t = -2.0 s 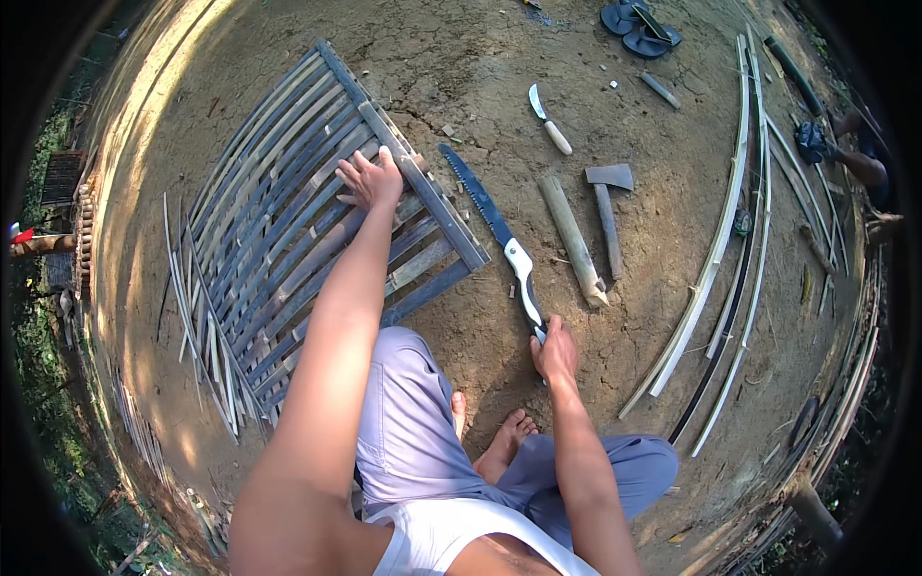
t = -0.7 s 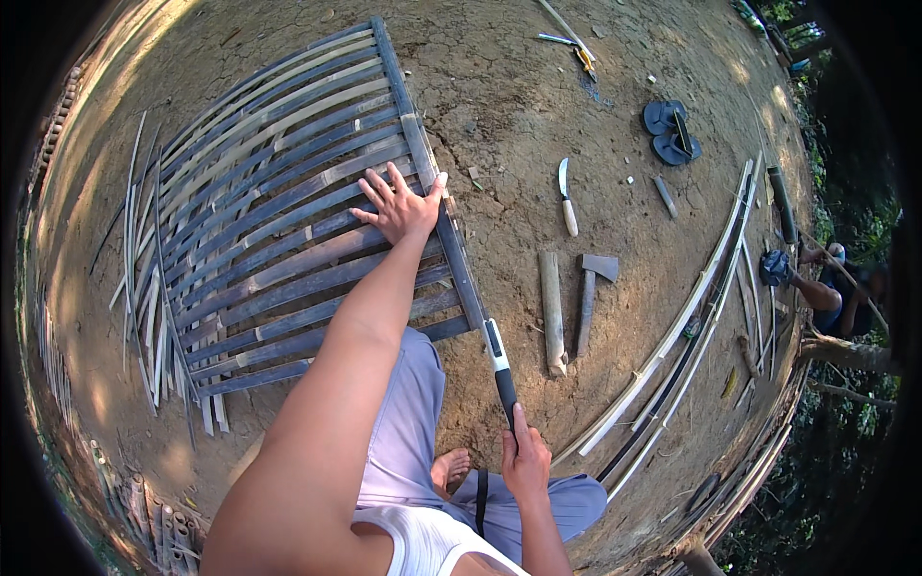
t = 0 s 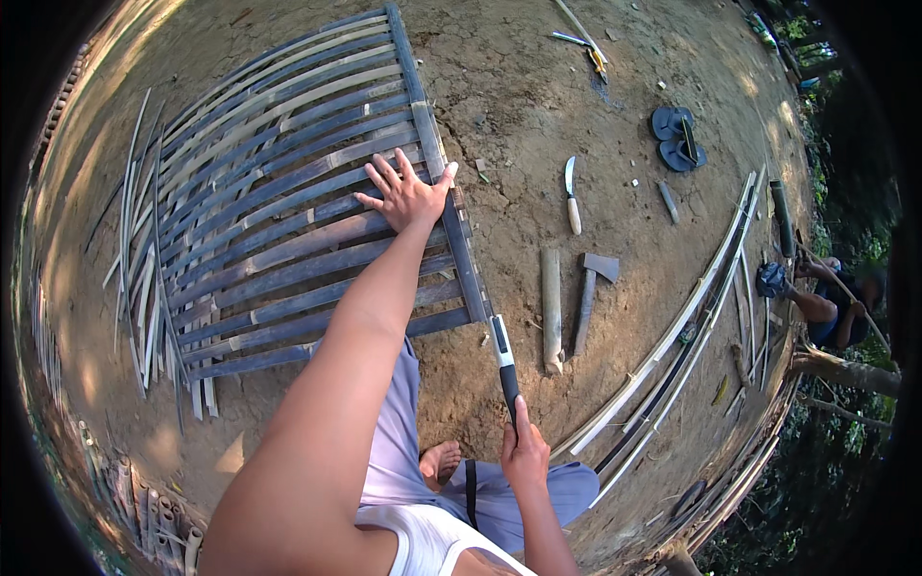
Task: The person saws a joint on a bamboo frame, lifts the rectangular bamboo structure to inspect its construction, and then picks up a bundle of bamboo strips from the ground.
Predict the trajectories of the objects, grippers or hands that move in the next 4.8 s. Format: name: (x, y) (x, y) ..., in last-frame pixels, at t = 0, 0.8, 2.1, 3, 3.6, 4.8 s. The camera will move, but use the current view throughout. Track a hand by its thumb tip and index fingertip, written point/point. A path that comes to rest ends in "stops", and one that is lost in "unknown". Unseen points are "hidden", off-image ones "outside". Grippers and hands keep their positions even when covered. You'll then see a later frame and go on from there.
folding saw with black and white handle: (496, 320) (496, 319) (497, 296) (485, 241) (502, 290) (489, 266)
right hand: (507, 424)/(519, 394) (506, 424)/(520, 391) (507, 401)/(522, 366) (508, 348)/(521, 308) (514, 408)/(529, 370) (506, 389)/(521, 348)

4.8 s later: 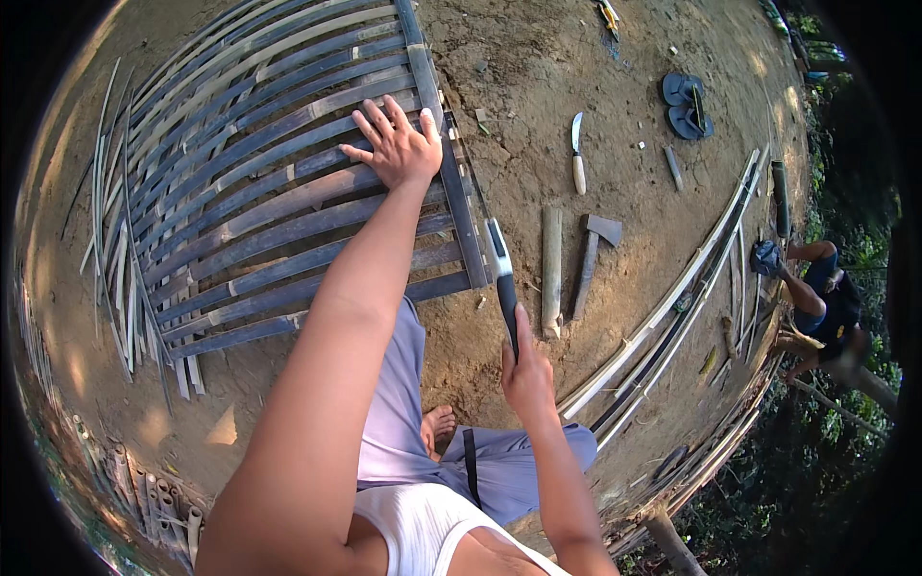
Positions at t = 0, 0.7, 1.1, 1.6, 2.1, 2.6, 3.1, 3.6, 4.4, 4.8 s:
folding saw with black and white handle: (493, 226) (480, 180) (482, 197) (507, 299) (499, 255) (478, 182) (493, 269) (502, 290) (496, 276) (491, 257)
right hand: (508, 359)/(526, 318) (500, 320)/(518, 276) (504, 345)/(521, 301) (511, 391)/(532, 353) (510, 357)/(528, 316) (498, 323)/(516, 277) (502, 384)/(522, 344) (505, 390)/(528, 352) (506, 381)/(524, 342) (503, 370)/(522, 329)

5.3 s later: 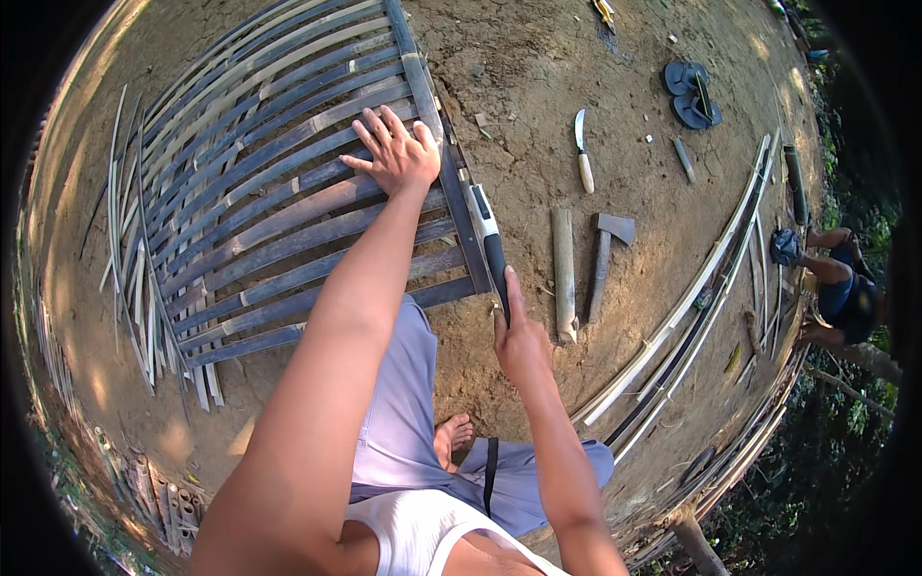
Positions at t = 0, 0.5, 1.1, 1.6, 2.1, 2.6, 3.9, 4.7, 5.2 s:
folding saw with black and white handle: (477, 194) (500, 282) (478, 216) (506, 304) (581, 303) (538, 245) (531, 232) (532, 252) (532, 252)
rectangular slatted bamboo frame: (284, 176) (282, 178) (276, 183) (279, 183) (272, 189) (258, 190) (269, 172) (278, 174) (265, 191)
left hand: (411, 127)/(375, 107) (413, 124)/(375, 106) (408, 122)/(373, 106) (407, 122)/(375, 107) (408, 120)/(375, 107) (420, 115)/(381, 103) (396, 185)/(360, 143) (420, 188)/(398, 155) (422, 175)/(400, 151)
right hand: (501, 332)/(516, 287) (508, 386)/(527, 344) (502, 363)/(518, 317) (512, 412)/(531, 368) (571, 446)/(601, 406) (549, 351)/(561, 317) (491, 238)/(505, 215) (458, 171)/(450, 138) (458, 156)/(450, 134)

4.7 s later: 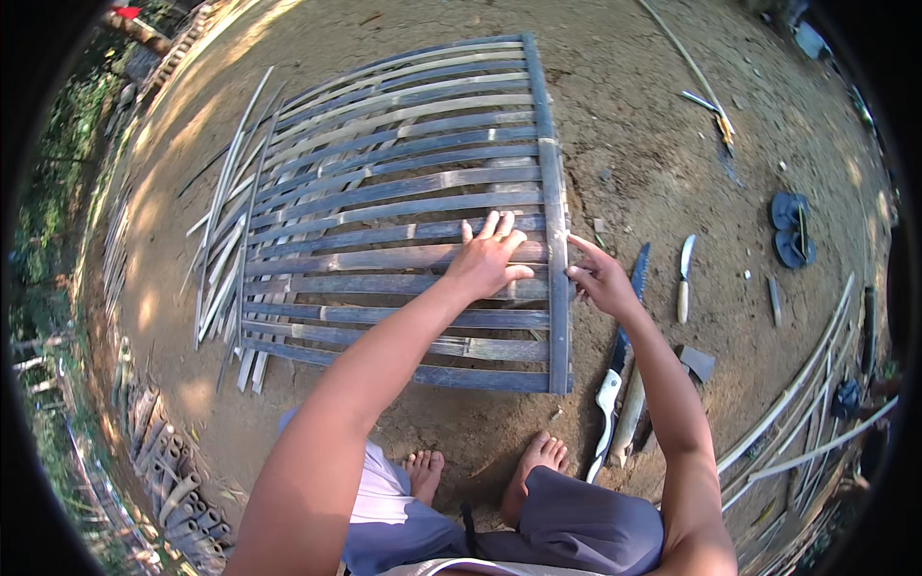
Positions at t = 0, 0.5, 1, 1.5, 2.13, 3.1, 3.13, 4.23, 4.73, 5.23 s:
rectangular slatted bamboo frame: (403, 213) (385, 223) (371, 237) (342, 272) (341, 289) (349, 293) (347, 294) (373, 272) (336, 288) (322, 316)
left hand: (531, 276)/(520, 237) (538, 264)/(523, 233) (416, 366)/(382, 364) (411, 394)/(448, 381) (306, 447)/(330, 455) (284, 462)/(286, 470) (283, 461)/(284, 469) (505, 329)/(482, 280) (466, 412)/(426, 367) (413, 420)/(400, 390)
right hand: (571, 271)/(572, 236) (575, 256)/(573, 232) (572, 245)/(572, 237) (518, 286)/(534, 278) (488, 235)/(498, 242) (427, 373)/(438, 359) (429, 375)/(440, 361) (491, 371)/(496, 366) (554, 216)/(555, 227) (544, 206)/(554, 227)

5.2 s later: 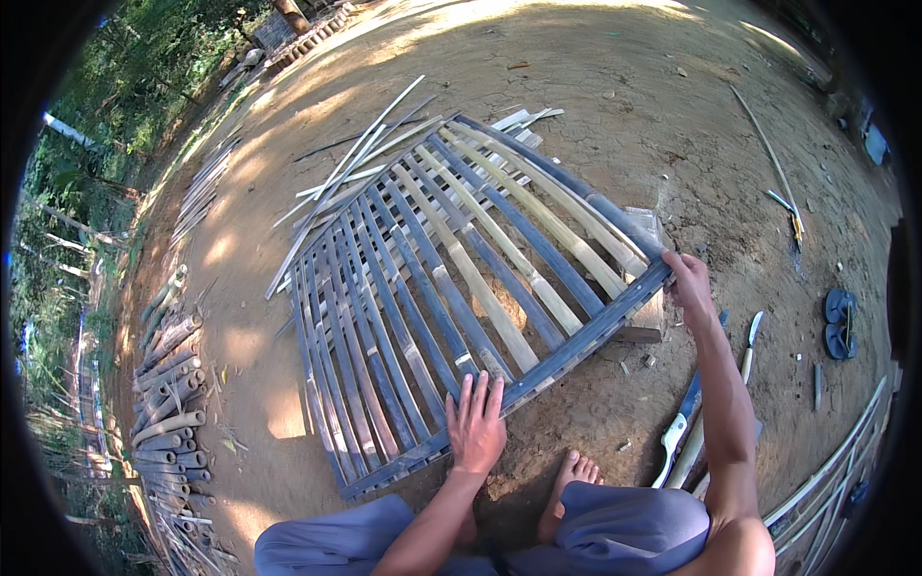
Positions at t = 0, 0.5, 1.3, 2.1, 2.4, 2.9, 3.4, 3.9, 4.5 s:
rectangular slatted bamboo frame: (454, 288) (380, 214) (208, 276) (207, 328) (192, 318) (174, 330) (193, 333) (104, 258) (97, 237)
thin dark bamboo strip: hidden hidden hidden hidden (247, 162) (188, 201) (214, 223) (132, 184) (125, 183)
left hand: (495, 417)/(499, 380) (279, 389)/(242, 370) (210, 465)/(194, 457) (193, 532)/(191, 528) (151, 544)/(154, 537) (103, 503)/(119, 516) (120, 506)/(138, 523) (85, 355)/(87, 357) (78, 270)/(74, 272)
right hand: (665, 249)/(667, 270) (622, 74)/(603, 87) (84, 494)/(56, 437) outside (194, 572)/(151, 547) (132, 411)/(137, 386) (89, 264)/(96, 256) (133, 184)/(142, 166) (104, 209)/(107, 193)

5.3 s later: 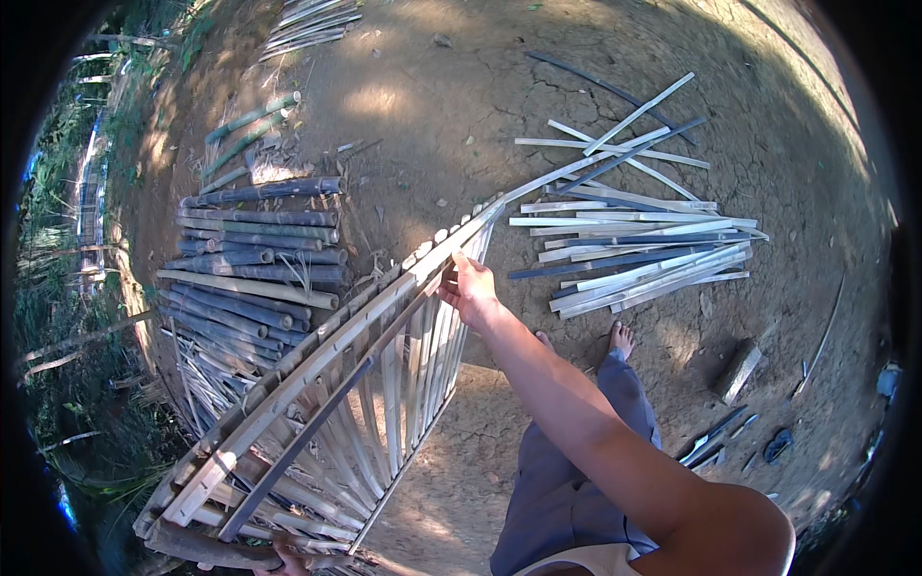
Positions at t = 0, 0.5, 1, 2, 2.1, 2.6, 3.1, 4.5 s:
rectangular slatted bamboo frame: (353, 410) (348, 410) (356, 419) (327, 430) (313, 433) (306, 451) (457, 467) (570, 424)
thin dark bamboo strip: (334, 403) (335, 415) (369, 420) (650, 243) (673, 267) hidden hidden hidden
left hand: (268, 535)/(264, 539) (266, 545)/(260, 547) (256, 531)/(257, 535) (282, 525)/(268, 524) (277, 524)/(265, 528) (321, 512)/(308, 527) (575, 503)/(549, 491) (497, 558)/(508, 549)
right hand: (456, 250)/(447, 261) (462, 266)/(456, 268) (542, 261)/(522, 261) (771, 228)/(764, 231) (789, 269)/(778, 272) (755, 236)/(752, 236) (586, 408)/(595, 324) (737, 318)/(725, 313)

